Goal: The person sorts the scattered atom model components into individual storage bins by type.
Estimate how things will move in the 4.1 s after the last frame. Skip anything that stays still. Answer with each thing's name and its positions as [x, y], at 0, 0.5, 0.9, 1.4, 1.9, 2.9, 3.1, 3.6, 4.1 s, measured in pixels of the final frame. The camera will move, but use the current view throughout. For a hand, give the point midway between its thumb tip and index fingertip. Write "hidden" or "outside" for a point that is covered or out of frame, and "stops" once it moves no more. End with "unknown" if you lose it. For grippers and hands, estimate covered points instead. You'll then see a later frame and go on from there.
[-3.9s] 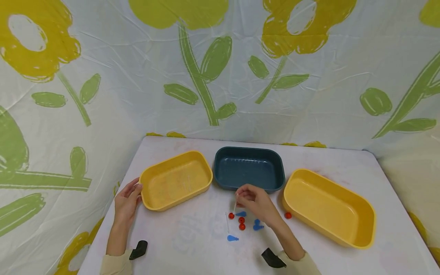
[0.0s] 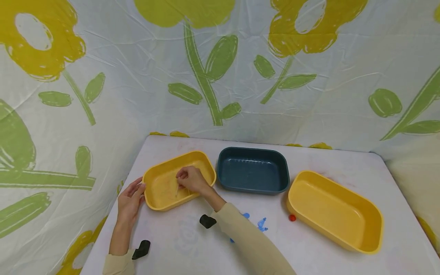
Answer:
right hand: [185, 179] [184, 184] [185, 184] [186, 182] [190, 181] [206, 183] [210, 185] [217, 193] [223, 202]

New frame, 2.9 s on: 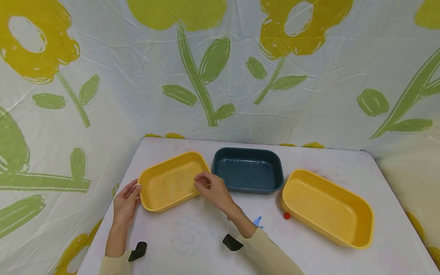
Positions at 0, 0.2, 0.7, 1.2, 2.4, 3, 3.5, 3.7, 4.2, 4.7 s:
thin white stick: [228, 225] [228, 225] [228, 225] [228, 225] [228, 225] hidden hidden hidden [220, 219] [218, 214]
right hand: [202, 183] [206, 185] [213, 192] [218, 201] [232, 222] [233, 226] [232, 226] [232, 226] [229, 220] [228, 215]

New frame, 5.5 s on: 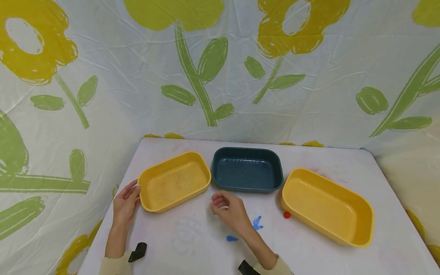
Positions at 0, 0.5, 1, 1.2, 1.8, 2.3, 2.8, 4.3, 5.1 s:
thin white stick: [214, 209] [207, 199] [198, 192] [196, 189] [188, 186] [183, 187] [177, 188] hidden hidden
right hand: [219, 203] [213, 194] [206, 185] [203, 182] [195, 178] [188, 177] [182, 180] [183, 186] [190, 182]

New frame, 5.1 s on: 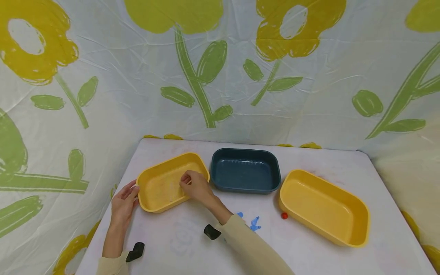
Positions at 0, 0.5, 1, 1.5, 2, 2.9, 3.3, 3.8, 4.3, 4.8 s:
left hand: [144, 184] [144, 183] [142, 183] [147, 179] [163, 177] [192, 181] [203, 185] [216, 187] [226, 190] [230, 189]
right hand: [188, 182] [195, 181] [201, 183] [212, 186] [222, 193] [240, 206] [246, 213] [254, 215] [260, 218] [262, 218]

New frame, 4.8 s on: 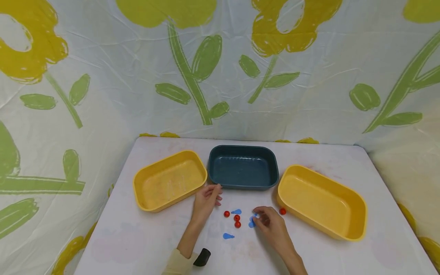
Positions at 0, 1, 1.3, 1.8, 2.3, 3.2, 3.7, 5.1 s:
blue teardrop-shaped model piece: [253, 219] [252, 220] [251, 222] [252, 218] [251, 202] [252, 172] [248, 165] [243, 173]
right hand: [261, 215] [260, 220] [259, 222] [259, 220] [259, 205] [259, 173] [256, 165] [252, 172]

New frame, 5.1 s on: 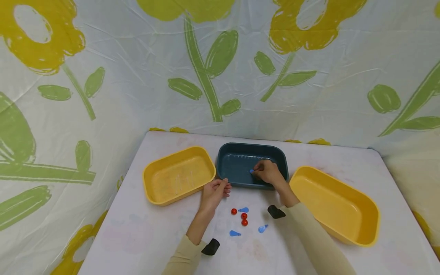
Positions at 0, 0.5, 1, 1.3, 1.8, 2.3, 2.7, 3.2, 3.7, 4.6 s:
right hand: [261, 171] [264, 171] [265, 174] [265, 177] [267, 184] [267, 195] [267, 206] [267, 221] [268, 230] [269, 221]

